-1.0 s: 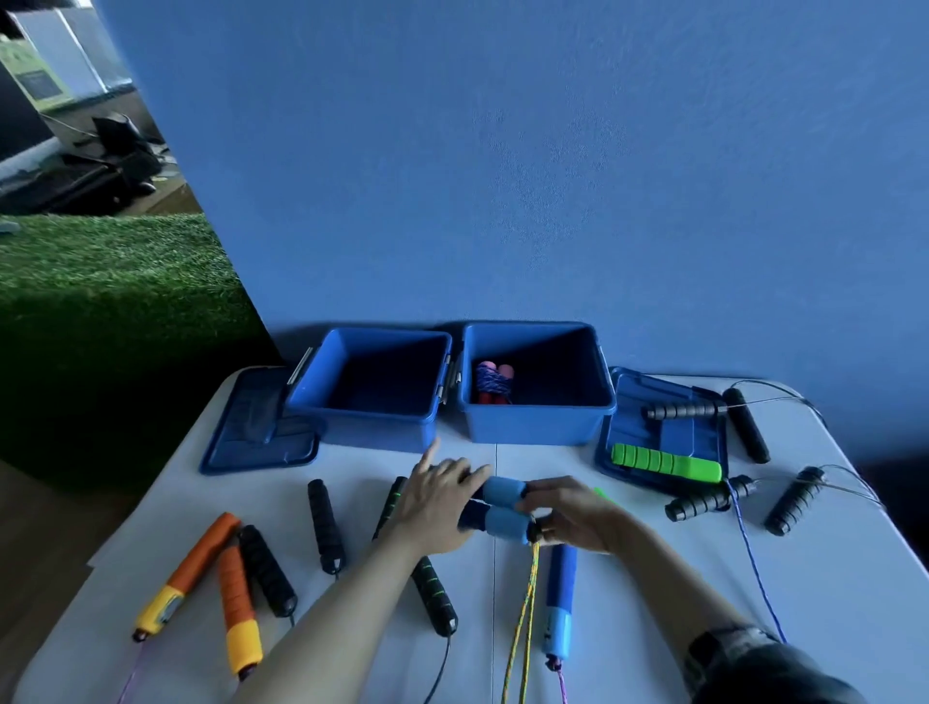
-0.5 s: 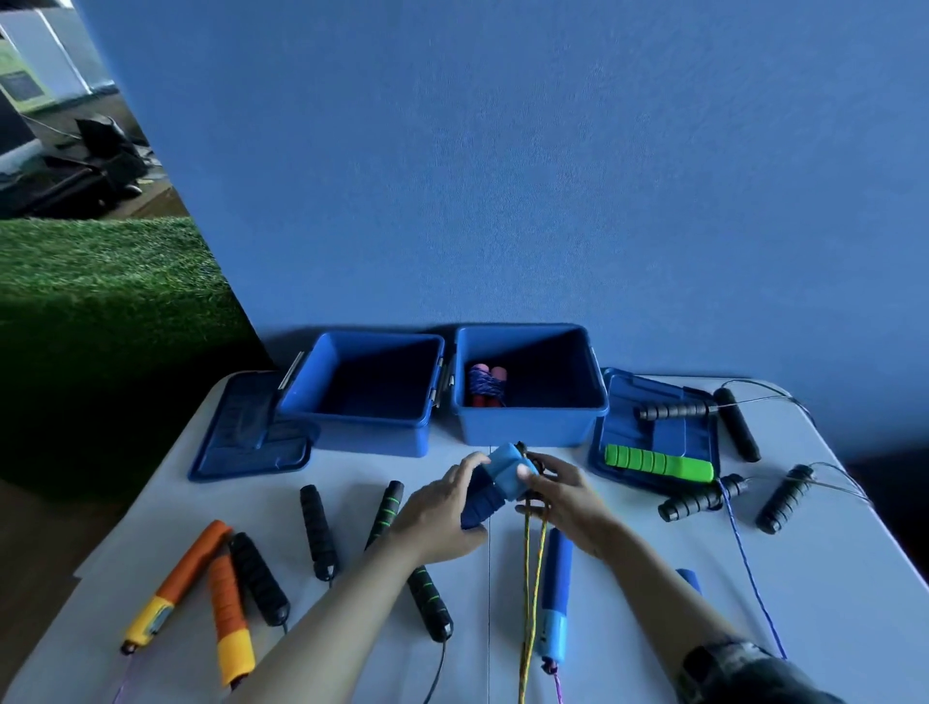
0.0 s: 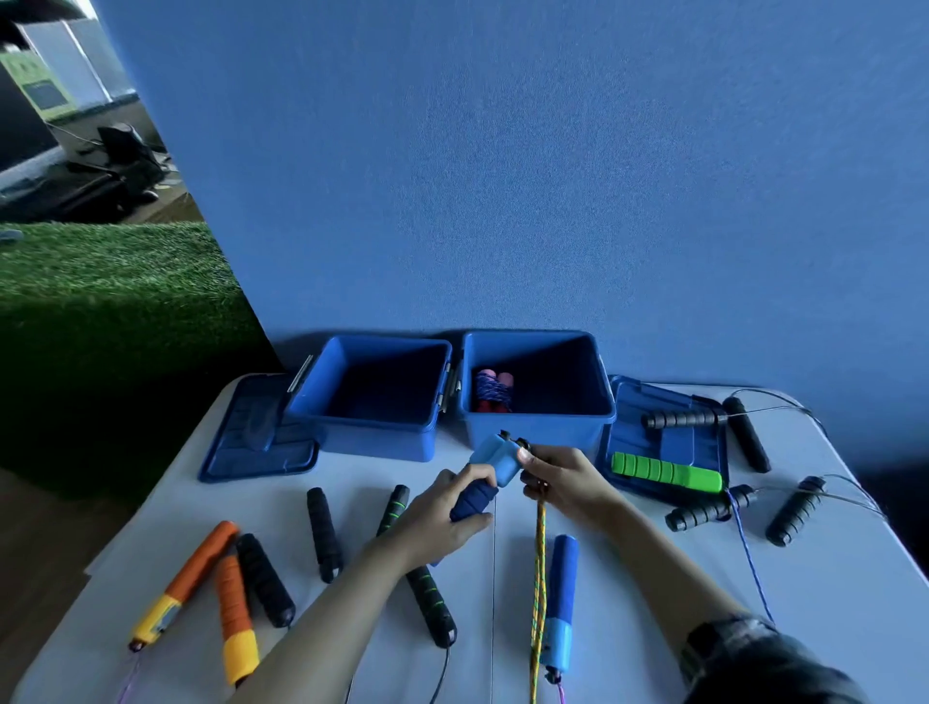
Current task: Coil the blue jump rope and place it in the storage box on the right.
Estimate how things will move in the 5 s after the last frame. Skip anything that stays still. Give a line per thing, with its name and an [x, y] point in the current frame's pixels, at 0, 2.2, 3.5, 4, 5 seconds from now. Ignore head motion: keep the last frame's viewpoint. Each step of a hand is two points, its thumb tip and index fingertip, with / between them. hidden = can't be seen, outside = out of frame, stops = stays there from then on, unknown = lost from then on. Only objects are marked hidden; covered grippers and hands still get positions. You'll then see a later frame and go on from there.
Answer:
blue jump rope with yellow cord: [485, 476] [491, 525] [493, 531] [476, 514] [443, 472]
left hand: [493, 516]/[499, 485] [480, 540]/[489, 478] [485, 535]/[484, 493] [490, 537]/[481, 465] [450, 471]/[434, 456]
right hand: [515, 453]/[519, 471] [523, 461]/[529, 471] [504, 460]/[507, 466] [526, 489]/[532, 508] [472, 484]/[469, 476]

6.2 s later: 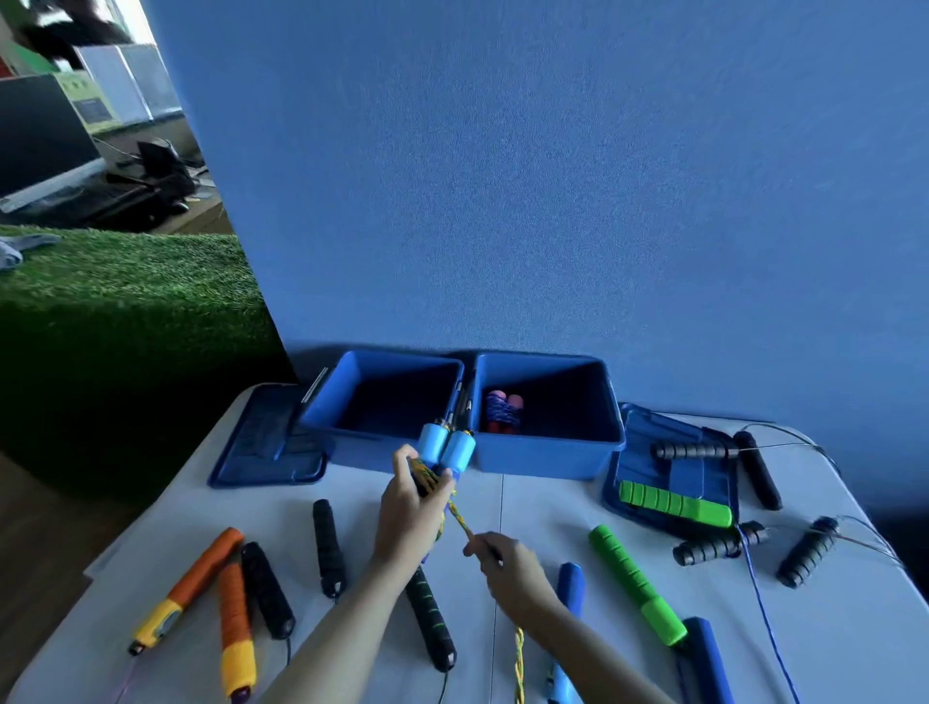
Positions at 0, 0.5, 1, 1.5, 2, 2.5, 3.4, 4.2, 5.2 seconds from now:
blue jump rope with yellow cord: [434, 476] [415, 508] [480, 561] [395, 469] [445, 558] [464, 549] [467, 572] [501, 588] [500, 591]
left hand: [448, 473]/[426, 463] [424, 495]/[403, 463] [486, 565]/[484, 517] [410, 467]/[382, 438] [452, 563]/[447, 505] [489, 573]/[473, 494] [477, 586]/[474, 519] [520, 600]/[509, 537] [505, 580]/[496, 534]
right hand: [476, 546]/[465, 560] [478, 538]/[493, 550] [499, 502]/[503, 502] [474, 560]/[464, 579] [476, 515]/[473, 525] [519, 550]/[513, 567] [492, 546]/[486, 519] [506, 544]/[504, 538] [522, 546]/[515, 549]

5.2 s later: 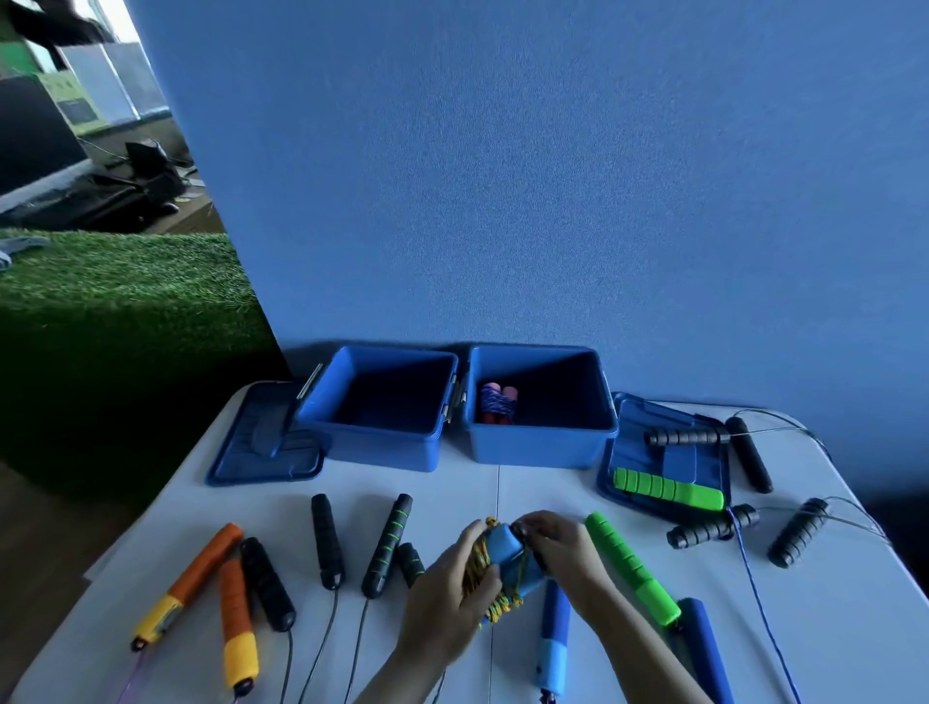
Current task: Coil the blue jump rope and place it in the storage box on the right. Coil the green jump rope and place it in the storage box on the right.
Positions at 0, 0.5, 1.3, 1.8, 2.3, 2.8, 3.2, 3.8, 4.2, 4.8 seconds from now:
blue jump rope with yellow cord: [496, 576] [491, 579] [490, 546] [482, 533] [483, 530] [488, 529] [513, 495] [556, 376] [537, 397] [533, 409]
left hand: [501, 565]/[492, 521] [487, 557]/[485, 533] [493, 514]/[481, 490] [469, 496]/[451, 479] [466, 486]/[461, 481] [469, 492]/[475, 495] [501, 455]/[491, 448] [524, 409]/[483, 384] [514, 385]/[470, 362] [513, 399]/[468, 375]
right hand: [518, 533]/[510, 535] [515, 550]/[507, 556] [499, 542]/[503, 498] [485, 591]/[488, 512] [471, 623]/[509, 480] [487, 620]/[506, 476] [489, 538]/[531, 454] [541, 398]/[559, 375] [525, 423]/[558, 368] [515, 434]/[538, 386]

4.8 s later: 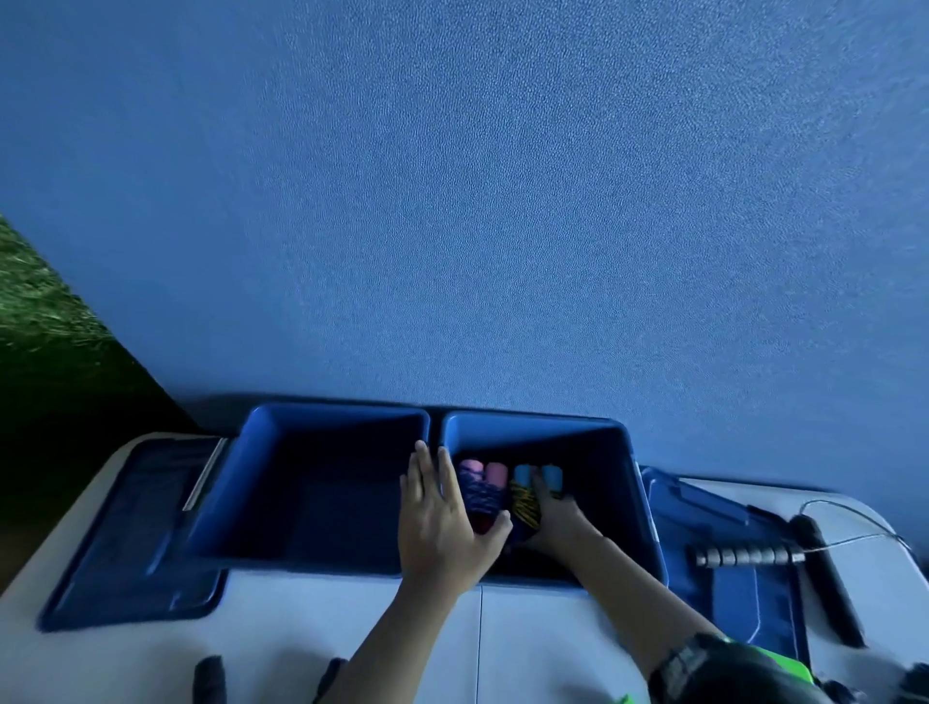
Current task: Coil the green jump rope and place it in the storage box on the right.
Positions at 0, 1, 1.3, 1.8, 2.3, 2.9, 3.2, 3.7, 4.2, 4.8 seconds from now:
blue jump rope with yellow cord: [530, 501] [545, 512] stops
green jump rope with blue cord: [784, 665] [784, 665] [784, 665] [784, 665] [749, 684] [764, 654] outside outside outside outside
left hand: [504, 516]/[440, 461] outside/[520, 696] outside outside outside outside outside outside outside outside
right hand: [505, 547]/[538, 464] outside outside outside outside/[787, 657] [780, 678]/[782, 648] outside outside outside outside

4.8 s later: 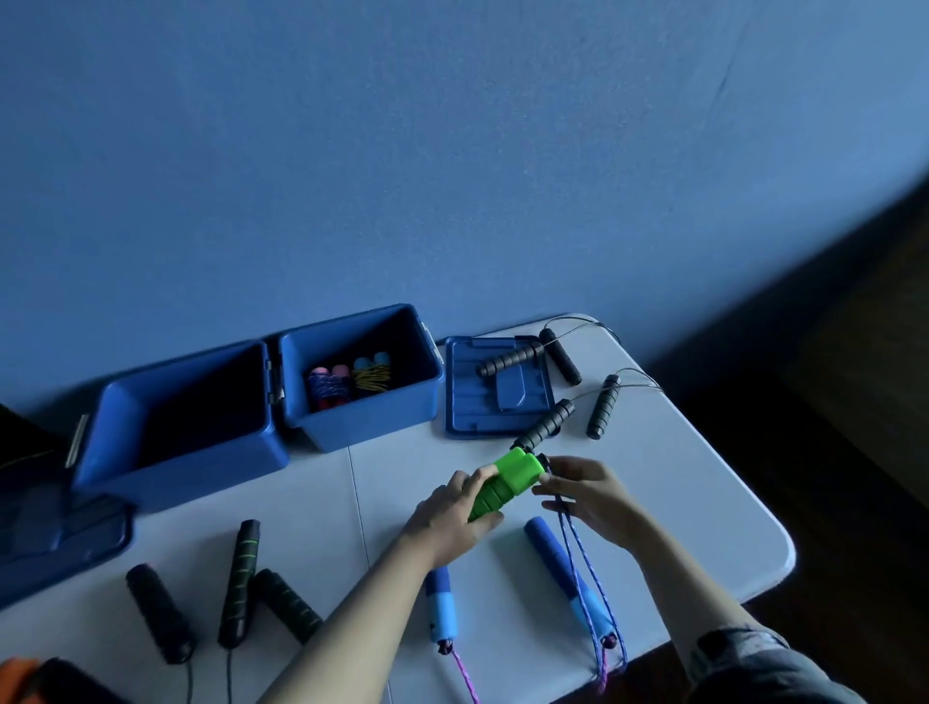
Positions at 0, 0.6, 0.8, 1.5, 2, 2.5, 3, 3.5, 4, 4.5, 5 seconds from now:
green jump rope with blue cord: [502, 485] [450, 458] [418, 412] [447, 426] [331, 402] [448, 503] [426, 458] [382, 474] [455, 556] [441, 556] [436, 547]
blue jump rope with pink cord: [569, 578] [569, 578] [569, 578] [569, 578] [569, 578] [569, 578] [569, 578] [569, 578] [569, 578] [569, 578] [509, 548]
left hand: [502, 514]/[496, 471] [454, 489]/[466, 461] [434, 432]/[436, 411] [456, 426]/[455, 399] [350, 410]/[357, 393] [438, 526]/[436, 472] [417, 484]/[418, 431] [385, 487]/[377, 447] [436, 581]/[465, 519] [448, 577]/[447, 526] [440, 571]/[441, 524]
right hand: [538, 482]/[531, 469] [485, 435]/[481, 432] [479, 441]/[473, 460] [459, 490]/[463, 511] [475, 475]/[474, 493] [465, 458]/[465, 464] [455, 470]/[457, 486] [447, 509]/[450, 530] [464, 500]/[459, 508] [499, 509]/[514, 528] [495, 542]/[500, 550]

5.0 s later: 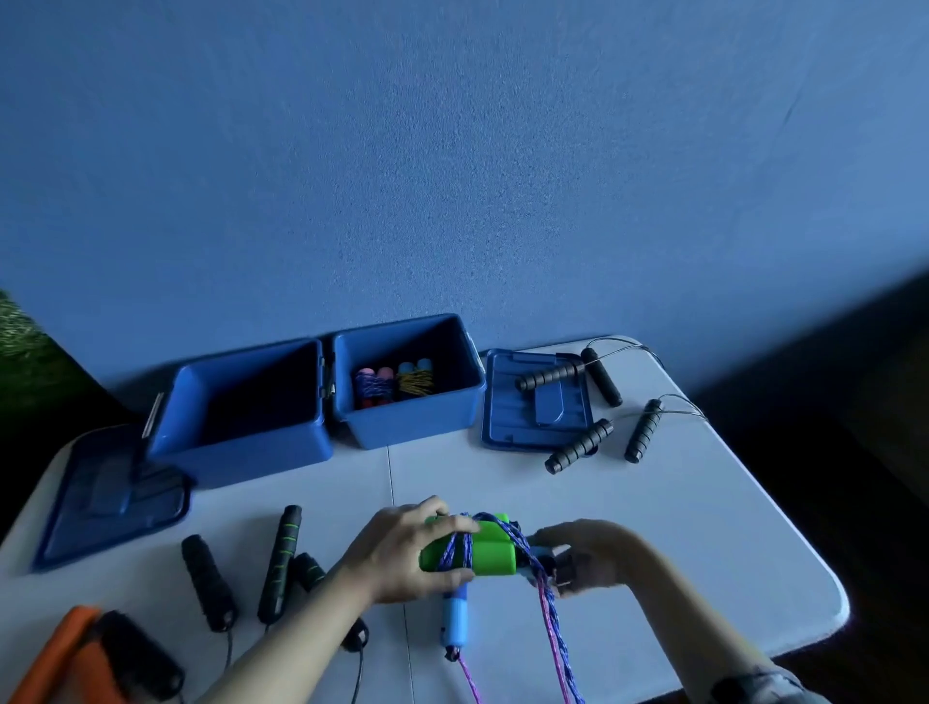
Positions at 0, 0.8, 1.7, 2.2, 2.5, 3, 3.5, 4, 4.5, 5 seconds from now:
green jump rope with blue cord: [470, 549] [445, 576] [466, 575] [468, 571] [470, 572] [462, 562] [461, 539] [471, 542] [473, 540] [459, 536]
blue jump rope with pink cord: [540, 562] [538, 530] [529, 516] [529, 516] [516, 509] [502, 518] [516, 525] [545, 526] [551, 538] [579, 526]
left hand: [473, 571]/[477, 526] [452, 594]/[451, 547] [472, 587]/[478, 538] [475, 590]/[478, 538] [478, 593]/[483, 540] [471, 589]/[476, 537] [468, 556]/[472, 504] [478, 557]/[484, 505] [479, 556]/[477, 506] [468, 552]/[454, 502]
right hand: [527, 552]/[533, 561] [531, 552]/[527, 528] [543, 548]/[533, 548] [536, 560]/[523, 563] [506, 546]/[530, 567] [508, 553]/[539, 558] [536, 549]/[546, 537] [560, 530]/[577, 522] [577, 559]/[566, 532] [570, 534]/[582, 538]

